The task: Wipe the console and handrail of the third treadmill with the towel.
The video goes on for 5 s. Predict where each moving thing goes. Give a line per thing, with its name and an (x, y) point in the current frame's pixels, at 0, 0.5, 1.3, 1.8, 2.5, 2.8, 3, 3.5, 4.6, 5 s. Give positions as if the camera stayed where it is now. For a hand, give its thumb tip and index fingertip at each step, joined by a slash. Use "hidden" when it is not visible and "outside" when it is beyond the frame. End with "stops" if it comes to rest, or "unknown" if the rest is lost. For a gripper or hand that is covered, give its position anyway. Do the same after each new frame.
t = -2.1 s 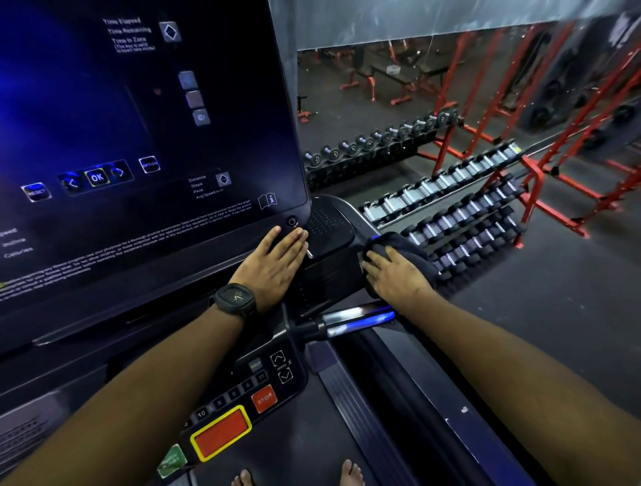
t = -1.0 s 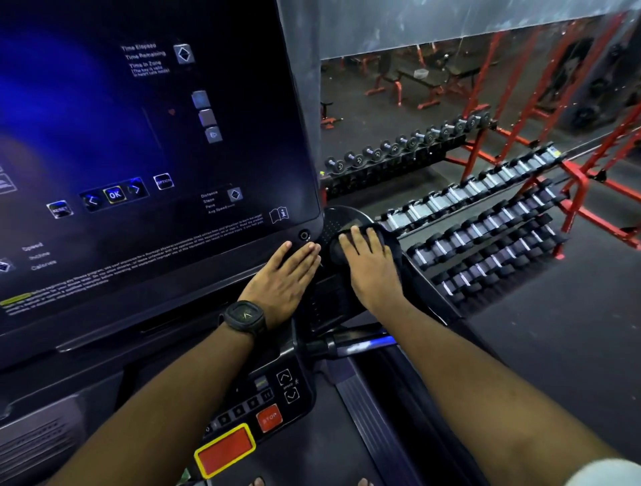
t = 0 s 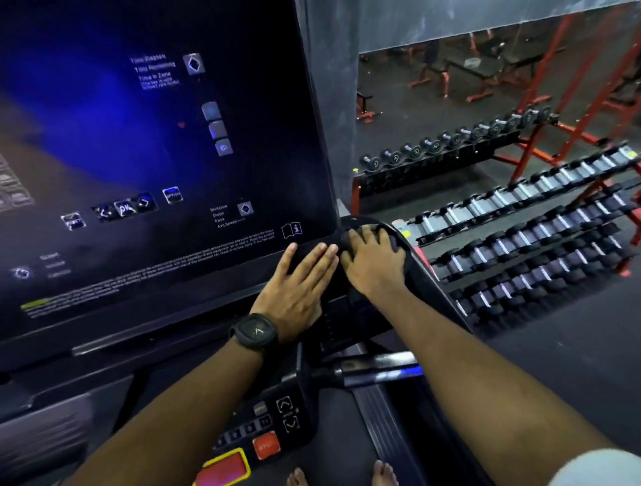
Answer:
dark towel: (375, 246) (373, 243) (370, 238) (363, 244) (373, 230) (362, 228) (364, 241) (357, 238) (363, 246) (362, 246)
right hand: (344, 253)/(353, 231) (350, 263)/(361, 239) (347, 247)/(356, 224) (333, 256)/(333, 233) (349, 235)/(360, 217) (336, 237)/(340, 216) (335, 252)/(342, 225) (329, 248)/(327, 227) (333, 259)/(332, 236) (332, 260)/(331, 235)

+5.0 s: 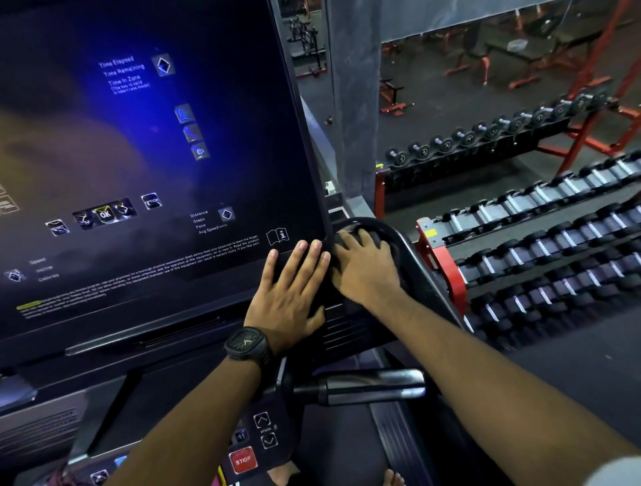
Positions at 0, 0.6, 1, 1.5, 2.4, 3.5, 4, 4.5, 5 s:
dark towel: (363, 251) (382, 235) (390, 241) (389, 252) (407, 267) (403, 248) (415, 258) (422, 270) (434, 291)
left hand: (320, 303)/(320, 249) (320, 303)/(321, 252) (321, 302)/(322, 250) (321, 303)/(321, 250) (335, 316)/(349, 276) (354, 312)/(360, 273) (365, 308)/(367, 272) stops
right hand: (329, 265)/(331, 238) (349, 242)/(363, 221) (358, 248)/(378, 227) (357, 264)/(369, 236) (385, 257)/(399, 236) (382, 238)/(391, 220) (396, 249)/(414, 238) (388, 268)/(407, 246) (420, 268)/(438, 262)

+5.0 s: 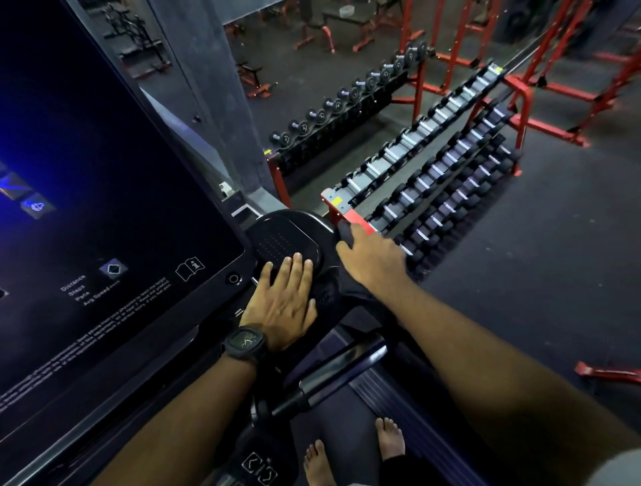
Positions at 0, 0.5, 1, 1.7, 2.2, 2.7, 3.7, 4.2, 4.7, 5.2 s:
dark towel: (361, 259) (385, 272) (386, 280) (373, 268) (354, 254) (343, 241) (359, 256) (377, 268) (383, 274) (401, 294)
left hand: (309, 301)/(299, 265) (313, 299)/(302, 264) (313, 299)/(304, 261) (320, 293)/(306, 255) (321, 297)/(305, 260) (321, 297)/(304, 259) (321, 295)/(303, 258) (321, 296)/(303, 260) (322, 293)/(310, 253) (321, 298)/(310, 256)
right hand: (342, 243)/(355, 231) (355, 271)/(373, 249) (355, 280)/(369, 252) (338, 275)/(350, 246) (341, 232)/(352, 228) (322, 237)/(336, 222) (347, 231)/(359, 231) (348, 270)/(364, 245) (353, 278)/(365, 248) (382, 270)/(400, 258)

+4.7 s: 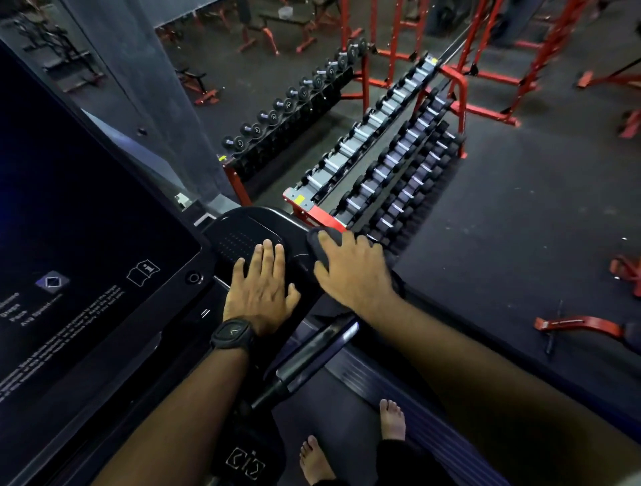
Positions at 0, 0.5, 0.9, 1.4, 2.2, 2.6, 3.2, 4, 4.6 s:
dark towel: (347, 257) (365, 273) (378, 279) (374, 266) (326, 249) (329, 249) (358, 264) (394, 291) (380, 279)
left hand: (290, 284)/(273, 247) (289, 290)/(274, 249) (290, 290)/(275, 250) (293, 282)/(280, 240) (300, 272)/(282, 234) (302, 271)/(287, 233) (313, 282)/(302, 243) (334, 291)/(328, 250) (354, 298)/(335, 248)
right hand: (318, 264)/(326, 235) (344, 253)/(361, 240) (358, 255)/(376, 248) (337, 262)/(360, 247) (306, 233)/(320, 226) (310, 233)/(321, 223) (340, 241)/(356, 240) (375, 262)/(389, 259) (365, 257)/(373, 252)

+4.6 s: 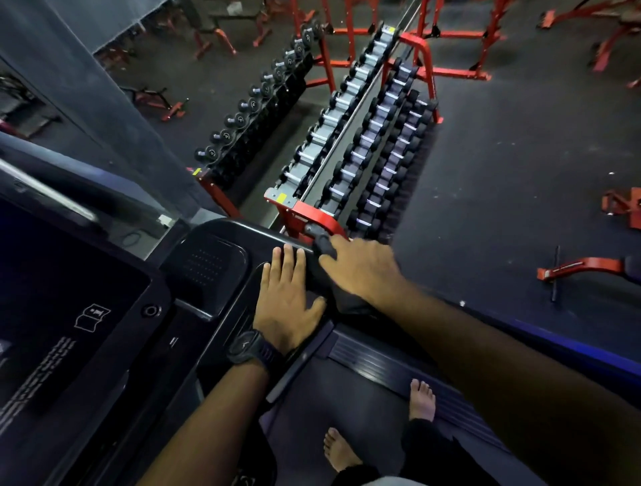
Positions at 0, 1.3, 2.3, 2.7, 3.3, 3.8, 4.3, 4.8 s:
dark towel: (347, 271) (389, 286) (397, 294) (410, 296) (419, 298) (439, 306) (451, 309) (459, 313)
left hand: (322, 295)/(298, 248) (350, 305)/(320, 252) (349, 308)/(332, 256) (360, 314)/(339, 260) (372, 320)/(351, 265) (392, 329)/(369, 269) (403, 332)/(376, 272) (410, 339)/(384, 278)
right hand: (325, 252)/(336, 244) (360, 271)/(377, 260) (373, 257)/(384, 259) (386, 264)/(397, 267) (388, 287)/(396, 269) (412, 272)/(420, 279) (423, 292)/(435, 283) (429, 305)/(438, 286)

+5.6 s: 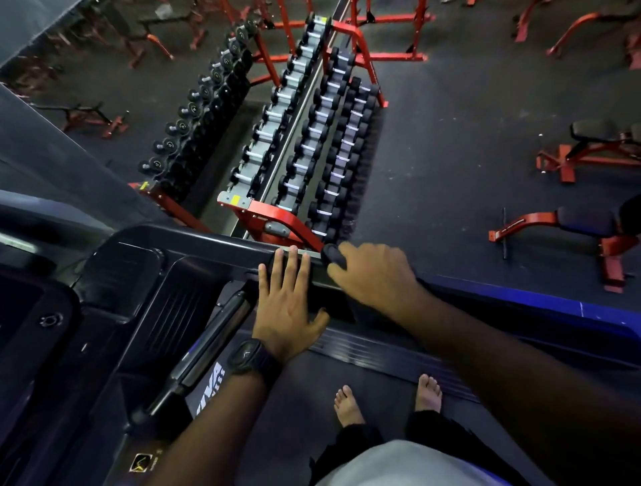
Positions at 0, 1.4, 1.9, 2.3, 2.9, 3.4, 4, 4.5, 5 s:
dark towel: (363, 279) (400, 286) (399, 285) (409, 286) (434, 290) (435, 291) (454, 298) (452, 294) (463, 297)
left hand: (325, 312)/(302, 257) (346, 322)/(329, 264) (366, 325)/(345, 266) (380, 325)/(355, 267) (392, 327)/(364, 267) (403, 329)/(374, 270) (410, 330)/(378, 270) (420, 329)/(384, 272) (428, 331)/(393, 271)
right hand: (333, 262)/(349, 257) (365, 273)/(383, 266) (368, 275)/(381, 264) (378, 268)/(392, 266) (401, 283)/(415, 272) (403, 275)/(413, 270) (421, 269)/(433, 276) (416, 276)/(423, 273) (434, 265)/(442, 278)

